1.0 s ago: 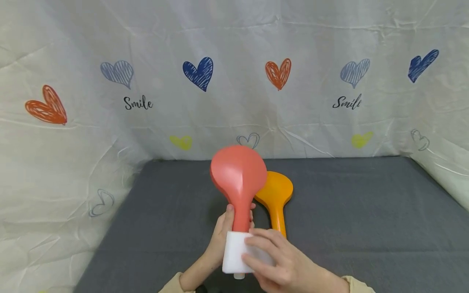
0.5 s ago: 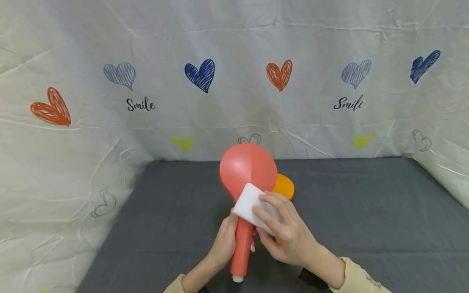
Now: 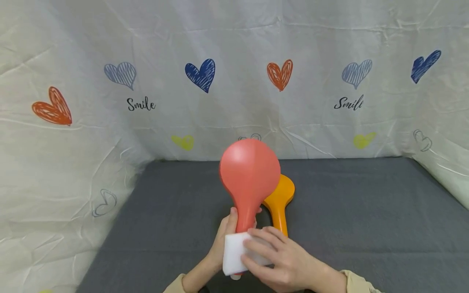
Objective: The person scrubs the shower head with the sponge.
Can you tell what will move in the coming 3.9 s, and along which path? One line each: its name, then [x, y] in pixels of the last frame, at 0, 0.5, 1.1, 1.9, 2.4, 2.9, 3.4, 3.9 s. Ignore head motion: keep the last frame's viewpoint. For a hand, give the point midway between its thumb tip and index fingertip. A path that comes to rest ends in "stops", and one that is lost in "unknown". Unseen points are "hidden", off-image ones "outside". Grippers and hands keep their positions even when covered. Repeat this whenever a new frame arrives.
coral pink shower head: [248, 194] [244, 192] [245, 192] [244, 192] [244, 191] [238, 189] [236, 188] [242, 192]
white sponge: [245, 252] [243, 268] [252, 230] [252, 232] [263, 210] [254, 246] [254, 255] [263, 214]
right hand: [234, 258] [232, 270] [239, 241] [238, 240] [244, 225] [239, 251] [239, 246] [246, 214]

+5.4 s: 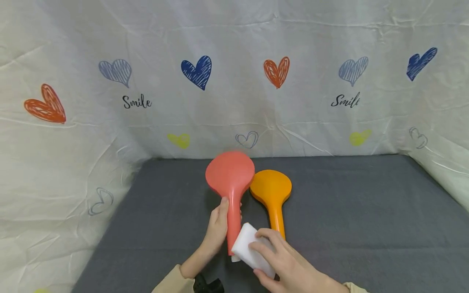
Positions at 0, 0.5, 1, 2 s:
white sponge: [252, 250] [293, 221] [306, 222] [306, 224]
left hand: [221, 201] [214, 199] [214, 204] [210, 208]
right hand: [237, 256] [273, 217] [286, 216] [284, 220]

